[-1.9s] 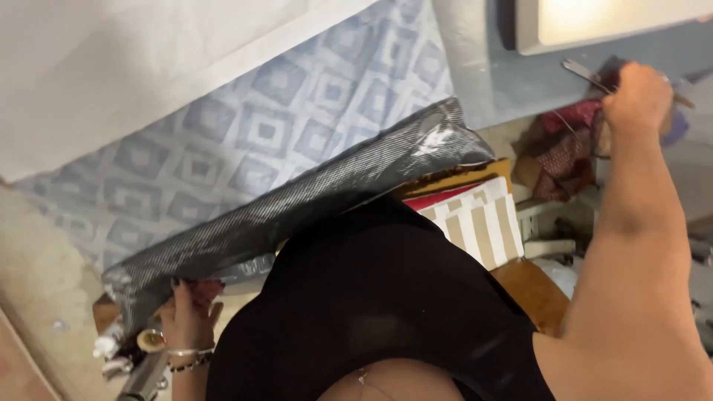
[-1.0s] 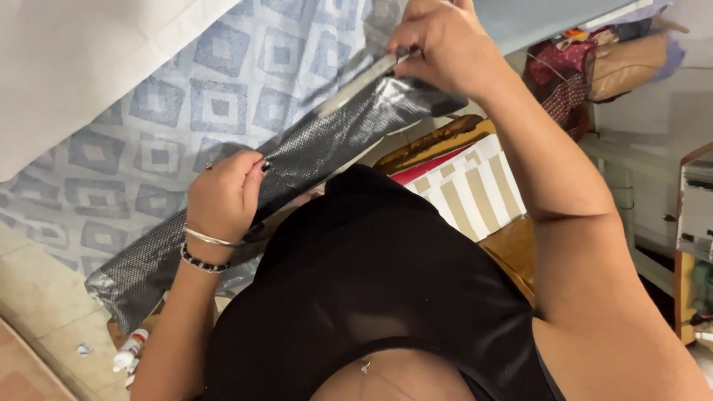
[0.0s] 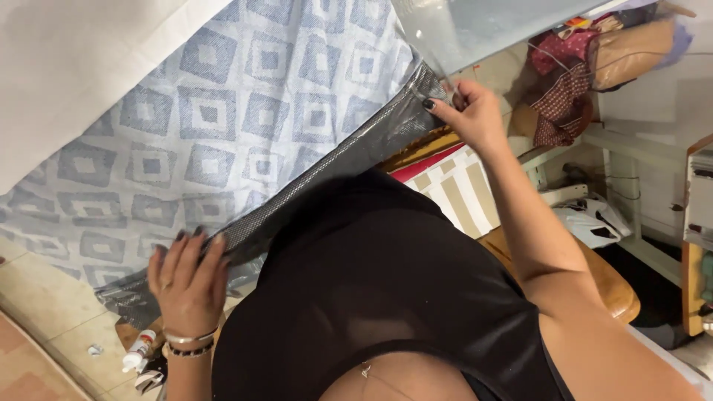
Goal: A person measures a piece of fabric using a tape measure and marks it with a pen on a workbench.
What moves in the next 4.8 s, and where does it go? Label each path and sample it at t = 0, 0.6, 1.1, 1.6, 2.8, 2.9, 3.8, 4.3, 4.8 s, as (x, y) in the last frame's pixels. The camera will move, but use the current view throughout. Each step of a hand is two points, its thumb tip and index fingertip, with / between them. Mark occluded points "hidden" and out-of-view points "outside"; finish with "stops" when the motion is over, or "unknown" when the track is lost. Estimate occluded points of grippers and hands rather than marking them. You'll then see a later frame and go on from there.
metal scissors: (432, 63) (439, 52) (445, 48) (452, 10) hidden hidden hidden hidden hidden
white and blue patterned fabric cover: (195, 95) (185, 91) (179, 98) (153, 93) (98, 80) (100, 87) (88, 76) (80, 75) (117, 42)
left hand: (226, 253)/(219, 238) (153, 294)/(152, 293) (169, 287)/(155, 282) (143, 296)/(149, 310) outside outside outside outside outside
right hand: (432, 104)/(440, 100) (413, 99)/(420, 105) (423, 90)/(437, 103) (452, 54)/(466, 34) outside outside outside outside outside

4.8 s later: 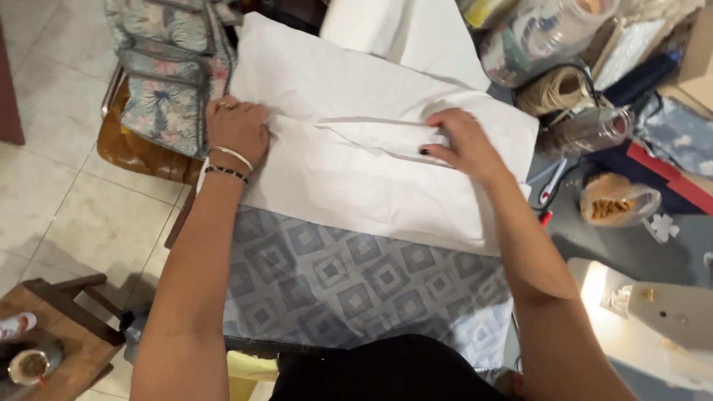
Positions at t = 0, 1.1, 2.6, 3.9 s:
white and blue patterned fabric cover: (368, 206) (373, 207) (373, 207) (396, 186)
left hand: (263, 127)/(261, 120) (236, 139)/(233, 135) (365, 207)/(352, 198) (478, 206)/(485, 208)
right hand: (423, 148)/(427, 121) (493, 175)/(490, 175) (424, 194)/(426, 182) (552, 202)/(547, 198)

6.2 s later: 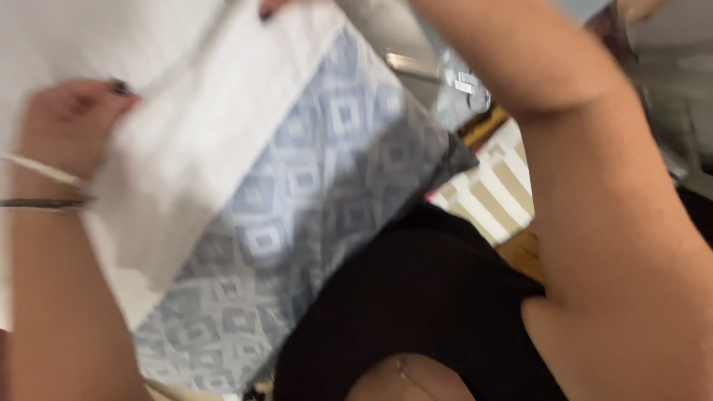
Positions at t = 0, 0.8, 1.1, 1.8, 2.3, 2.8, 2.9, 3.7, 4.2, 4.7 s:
white and blue patterned fabric cover: (212, 167) (203, 155) (206, 156) (214, 156) (218, 157) (199, 143) (187, 142) (166, 134) (196, 185) (197, 187)
left hand: (120, 85)/(132, 94) outside outside outside outside outside outside outside (252, 74)/(247, 34) (262, 100)/(271, 91)
right hand: (264, 27)/(280, 35) outside outside outside outside (330, 22)/(368, 34) (330, 11)/(354, 34) (422, 145)/(440, 158) (316, 11)/outside outside

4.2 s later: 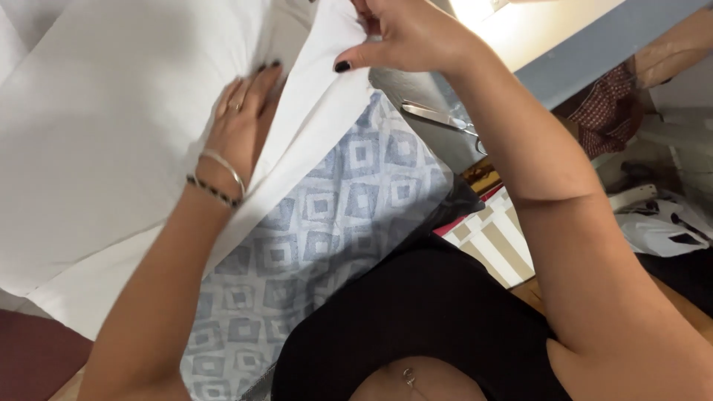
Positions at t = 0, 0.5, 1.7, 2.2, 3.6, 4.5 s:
white and blue patterned fabric cover: (223, 195) (224, 197) (251, 173) (235, 198) (276, 279) (287, 266)
left hand: (283, 107)/(283, 74) (290, 128)/(298, 121) (319, 45)/(328, 37) (228, 149)/(213, 149) (286, 330)/(296, 317) (259, 380)/(257, 385)
right hand: (341, 60)/(360, 25) (327, 33)/(363, 34) (362, 35)/(356, 50) (379, 112)/(376, 113) (413, 232)/(421, 197) (478, 166)/(485, 179)

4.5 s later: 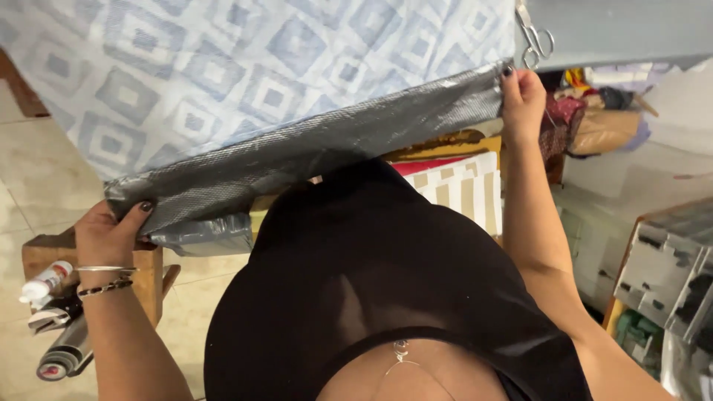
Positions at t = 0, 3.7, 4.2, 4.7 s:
white and blue patterned fabric cover: (267, 67) outside outside outside
right hand: (508, 71)/(507, 86) outside outside outside

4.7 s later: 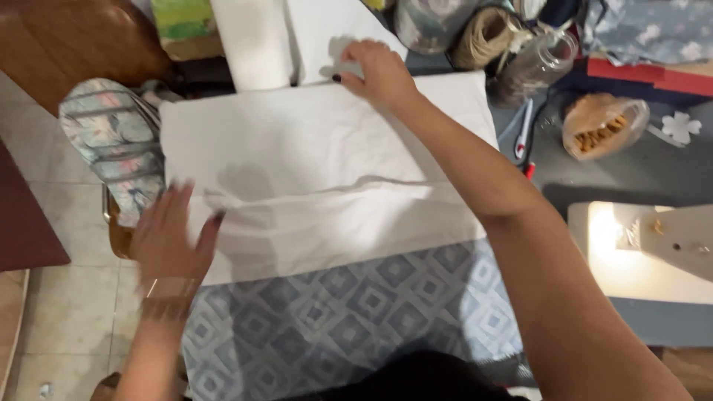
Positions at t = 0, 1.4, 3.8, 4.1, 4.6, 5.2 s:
white and blue patterned fabric cover: (340, 239) (334, 235) (351, 227) (334, 243) (330, 226) (345, 238)
left hand: (216, 215)/(190, 183) (239, 135)/(181, 118) outside (198, 295)/(178, 263) (296, 198)/(280, 158) (306, 211)/(293, 173)

